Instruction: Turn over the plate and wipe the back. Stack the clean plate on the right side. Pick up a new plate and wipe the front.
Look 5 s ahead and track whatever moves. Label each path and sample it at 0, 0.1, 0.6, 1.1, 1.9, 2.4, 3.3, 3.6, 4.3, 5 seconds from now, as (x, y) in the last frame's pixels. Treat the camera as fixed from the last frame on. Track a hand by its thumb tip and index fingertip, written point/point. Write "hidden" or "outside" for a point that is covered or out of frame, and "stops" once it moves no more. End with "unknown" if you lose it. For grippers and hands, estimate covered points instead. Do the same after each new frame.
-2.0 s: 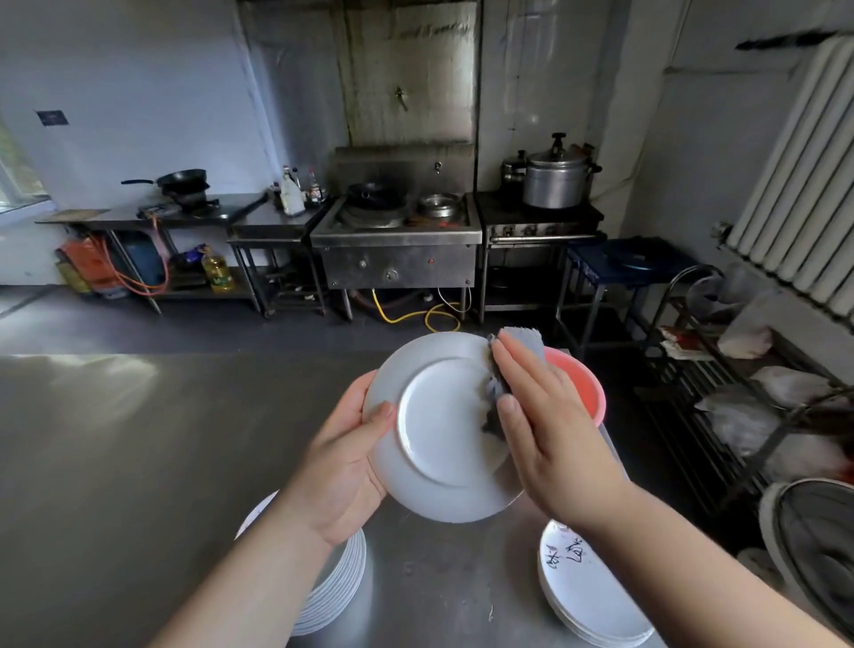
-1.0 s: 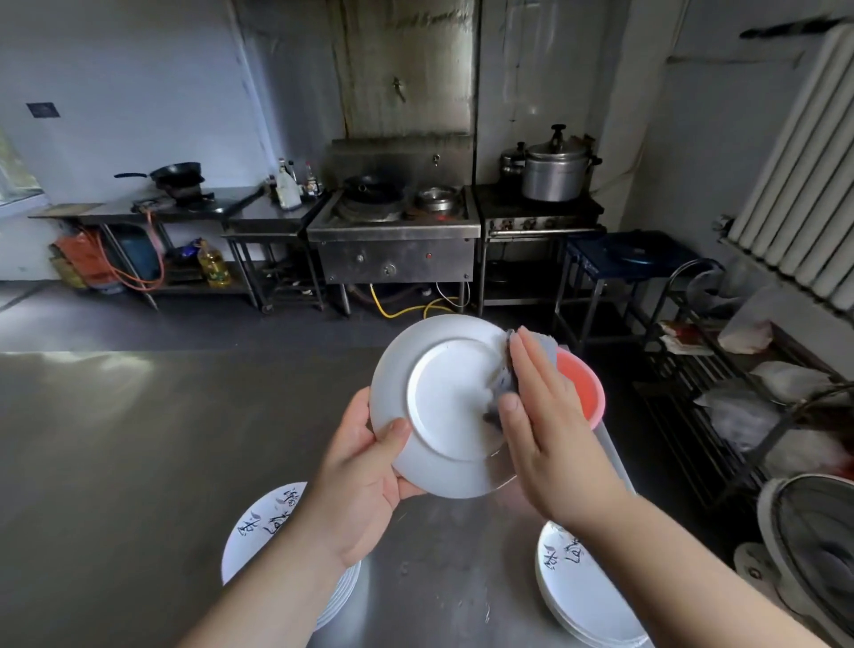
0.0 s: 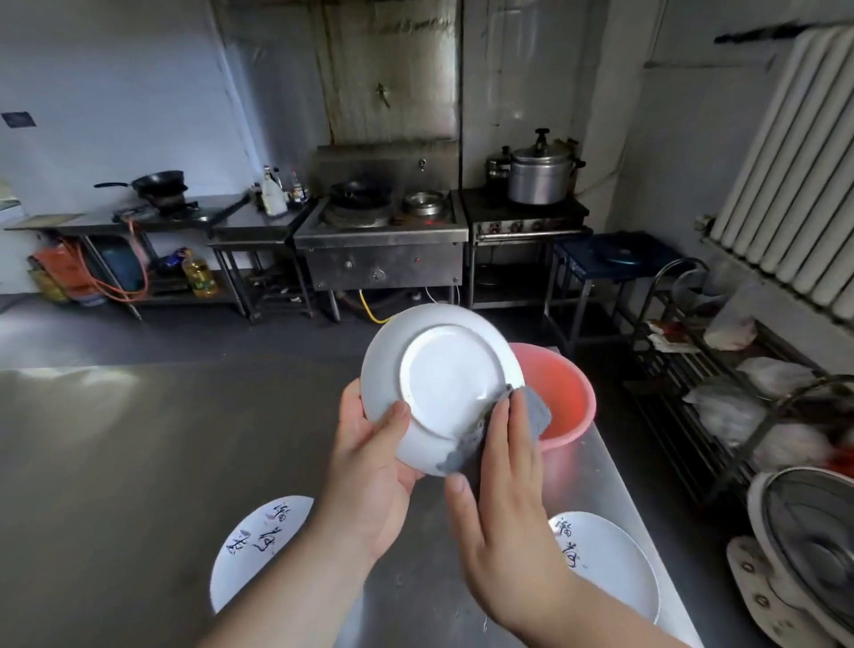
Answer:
white plate with calligraphy: (443, 389) (444, 385) (485, 406) (569, 529) (610, 576) (598, 578) (594, 572) stops
white plate with calligraphy: (264, 550) (264, 550) (264, 550) (264, 550) (264, 550) (264, 550) (264, 550) (285, 559) (297, 546) (448, 609)
gray cleaning cloth: (504, 429) (513, 396) (554, 411) (670, 600) (687, 599) (655, 578) (458, 517) (427, 522) (357, 533) (509, 636)
left hand: (412, 401)/(396, 365) (422, 399)/(401, 366) (463, 422)/(450, 390) (536, 517)/(528, 483) (559, 568)/(555, 552) (551, 572)/(529, 538) (348, 520)/(343, 513) (226, 557)/(215, 559) (225, 564)/(213, 565) (386, 620)/(385, 609)
right hand: (458, 466)/(505, 397) (487, 419)/(515, 358) (526, 438)/(536, 386) (644, 527)/(652, 580) (684, 590)/(661, 575) (654, 569)/(643, 557) (436, 520)/(449, 499) (336, 526)/(368, 553) (351, 533)/(365, 549) (508, 616)/(510, 630)

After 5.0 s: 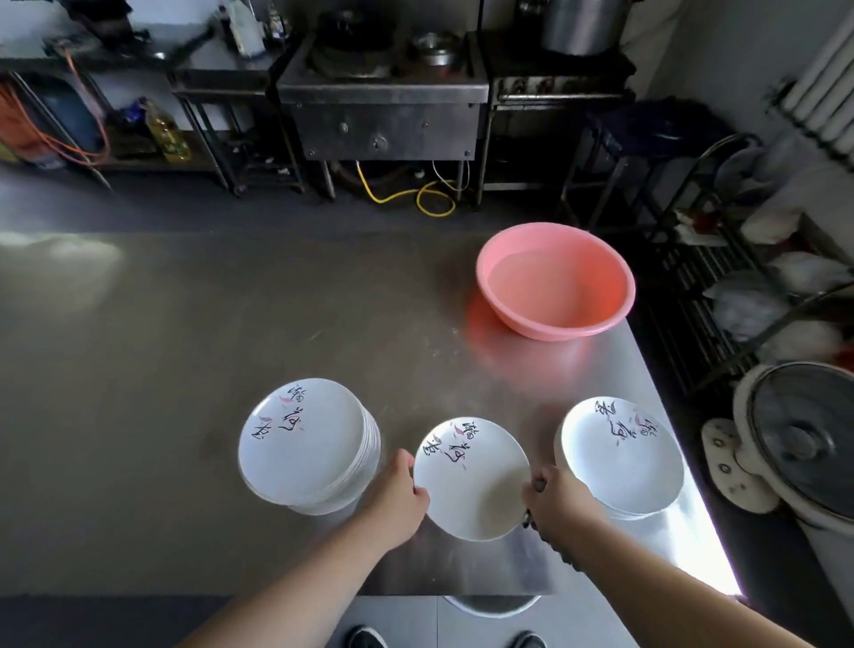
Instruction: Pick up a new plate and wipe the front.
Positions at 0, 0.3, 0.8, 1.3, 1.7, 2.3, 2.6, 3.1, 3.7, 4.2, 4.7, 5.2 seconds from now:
gray cleaning cloth: (535, 504) (536, 515) (464, 481) (468, 508) (477, 506) (485, 518) (495, 502) (493, 461) (515, 501) (517, 506) (511, 519) (506, 515)
left hand: (416, 488)/(414, 478) (423, 506)/(423, 492) (434, 518)/(419, 469) (437, 528)/(421, 475) (437, 528)/(422, 473) (439, 527)/(422, 473) (439, 524)/(421, 471) (439, 527)/(427, 471) (454, 536)/(423, 478) (448, 561)/(438, 540) (478, 557)/(451, 530) (458, 539)/(464, 522)
right hand: (535, 488)/(536, 499) (536, 501)/(544, 512) (465, 513)/(458, 465) (454, 578)/(456, 507) (465, 564)/(470, 492) (481, 588)/(483, 525) (487, 561)/(492, 494) (486, 504)/(487, 447) (502, 547)/(508, 495) (497, 554)/(508, 499) (496, 571)/(501, 516) (490, 570)/(491, 538)

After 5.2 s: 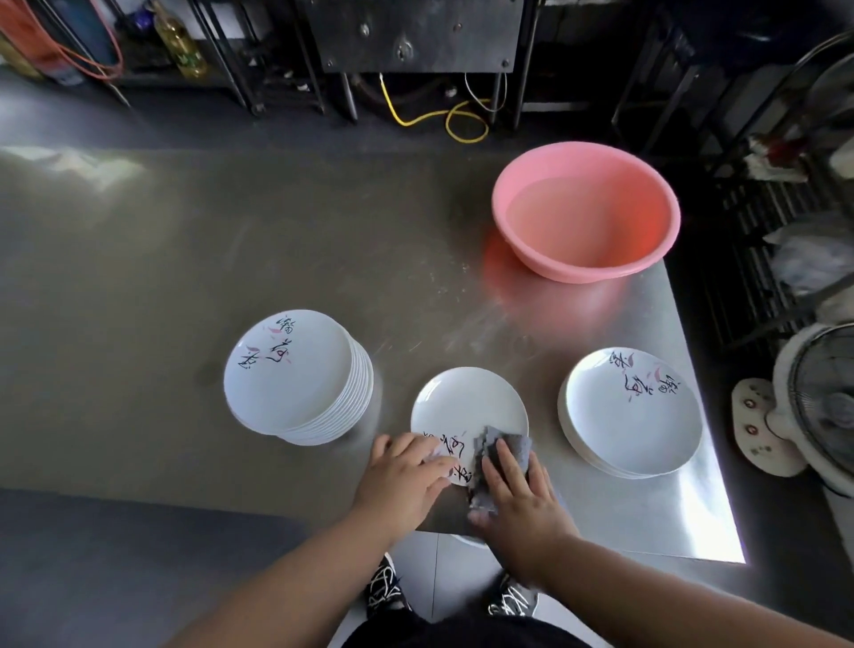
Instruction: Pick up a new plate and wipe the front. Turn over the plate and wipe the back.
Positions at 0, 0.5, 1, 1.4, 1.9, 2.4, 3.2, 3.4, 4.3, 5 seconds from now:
white plate with calligraphy: (470, 428) (452, 434) (464, 427) (465, 426) (464, 430) (471, 386) (499, 281) (507, 278) (507, 260) (489, 253)
gray cleaning cloth: (498, 461) (495, 455) (503, 443) (487, 491) (522, 489) (512, 423) (633, 219) (531, 155) (573, 189) (609, 238)
left hand: (445, 480)/(454, 464) (473, 500)/(451, 463) (452, 486)/(435, 463) (454, 485)/(437, 463) (421, 436)/(401, 405) (446, 388)/(418, 398) (452, 282)/(443, 208) (475, 276)/(467, 195) (455, 257)/(449, 171) (412, 255)/(410, 162)
right hand: (473, 513)/(481, 481) (489, 515)/(498, 473) (490, 496)/(499, 460) (488, 498)/(494, 494) (504, 456)/(517, 446) (530, 376)/(534, 393) (629, 224)/(643, 167) (532, 221)/(542, 130) (500, 304)/(549, 160) (546, 331)/(602, 204)

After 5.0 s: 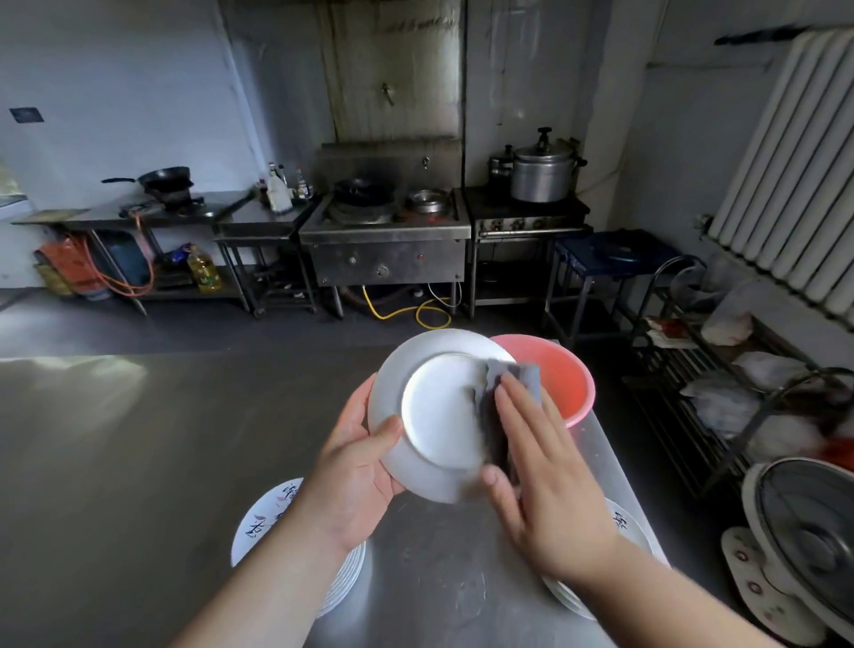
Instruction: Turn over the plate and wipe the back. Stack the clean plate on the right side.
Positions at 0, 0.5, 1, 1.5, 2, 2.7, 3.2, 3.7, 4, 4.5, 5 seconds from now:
white plate with calligraphy: (447, 417) (441, 402) (463, 391) (454, 378) (469, 387) (465, 356) (482, 354) (472, 353) (490, 362) (535, 380) (606, 491)
gray cleaning cloth: (506, 405) (510, 399) (519, 381) (511, 377) (530, 376) (530, 349) (539, 323) (525, 358) (521, 402) (577, 397) (698, 540)
left hand: (405, 421)/(401, 371) (399, 409)/(395, 361) (414, 397)/(414, 356) (410, 395)/(415, 362) (418, 389)/(424, 342) (439, 389)/(433, 354) (424, 357)/(437, 326) (440, 383)/(439, 346) (468, 398)/(465, 361) (525, 420)/(513, 380) (568, 495)/(564, 464)
right hand: (483, 459)/(500, 388) (487, 455)/(499, 389) (534, 389)/(524, 350) (489, 422)/(512, 361) (551, 374)/(530, 342) (508, 393)/(543, 339) (553, 330)/(543, 296) (515, 388)/(548, 335) (486, 445)/(534, 388) (558, 426)/(572, 376) (664, 484)/(683, 524)

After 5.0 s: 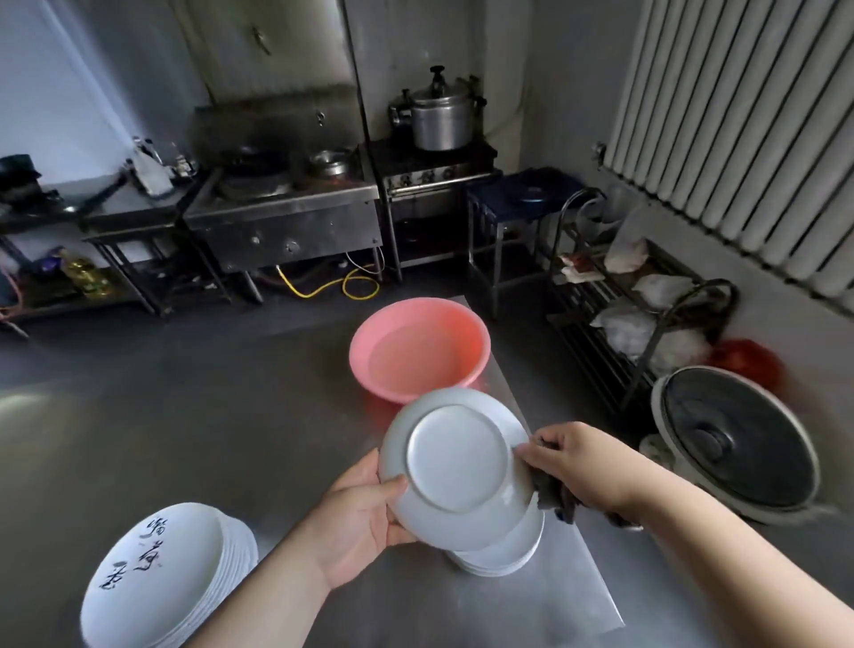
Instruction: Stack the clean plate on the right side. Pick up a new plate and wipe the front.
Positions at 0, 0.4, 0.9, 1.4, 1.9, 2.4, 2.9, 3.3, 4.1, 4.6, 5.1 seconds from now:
white plate with calligraphy: (456, 468) (508, 490) (495, 505) (489, 507) (482, 507) stops
white plate with calligraphy: (152, 579) (152, 579) (152, 579) (152, 579) (152, 579) (180, 571) (174, 571) (269, 556) (362, 589) (369, 585) (369, 586)
gray cleaning cloth: (554, 494) (597, 523) (546, 488) (534, 493) (456, 473) (252, 532) (230, 538) (331, 538) (404, 553) (367, 572) (352, 594)
left hand: (417, 482)/(424, 442) (465, 462)/(454, 456) (452, 512)/(453, 481) (450, 507)/(434, 475) (374, 495)/(362, 471) (115, 581)/(103, 567) (102, 592)/(100, 582) (202, 585)/(199, 542) (318, 617)/(302, 577) (329, 639)/(311, 581) (329, 641)/(310, 585)
right hand: (520, 444)/(543, 479) (557, 456)/(555, 481) (542, 489)/(530, 476) (537, 488)/(531, 475) (427, 476)/(446, 452) (227, 542)/(252, 529) (229, 548)/(232, 546) (330, 542)/(326, 543) (403, 553)/(400, 546) outside/(347, 578) outside/(340, 593)

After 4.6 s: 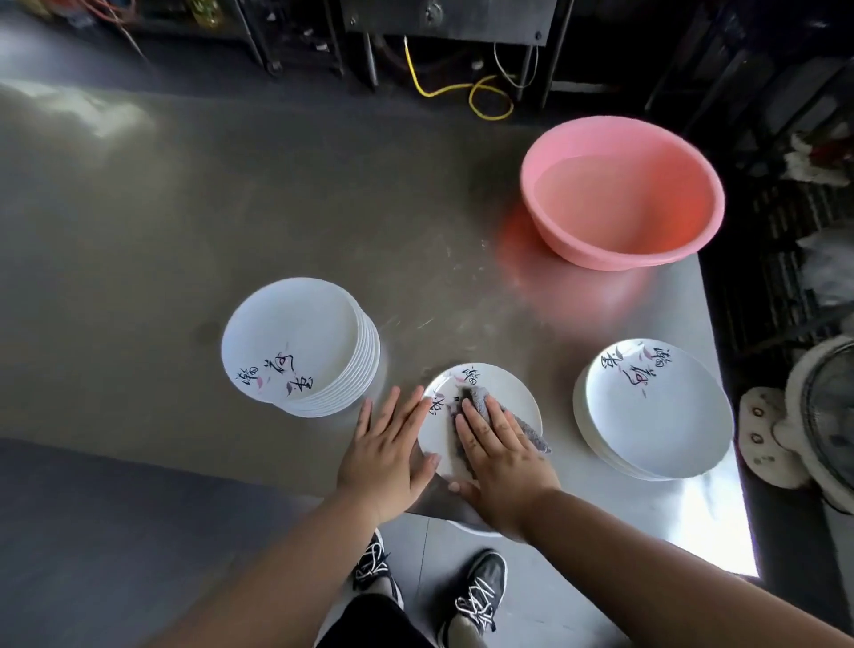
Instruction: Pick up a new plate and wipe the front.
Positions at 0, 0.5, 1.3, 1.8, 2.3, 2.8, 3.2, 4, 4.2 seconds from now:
gray cleaning cloth: (488, 415) (468, 428) (483, 455) (505, 413) (506, 399) (514, 402) (519, 423) (508, 454) (520, 406)
left hand: (433, 453)/(424, 398) (433, 455)/(422, 400) (431, 453)/(419, 400) (420, 456)/(421, 401) (424, 455)/(420, 399) (435, 470)/(420, 426) (437, 463)/(423, 433) (446, 484)/(450, 465) (447, 473)/(456, 461)
right hand: (449, 476)/(463, 411) (461, 491)/(454, 421) (475, 536)/(485, 475) (485, 474)/(498, 412) (489, 448)/(497, 388) (488, 439)/(502, 389) (486, 454)/(509, 408) (473, 495)/(497, 443) (493, 443)/(511, 401)

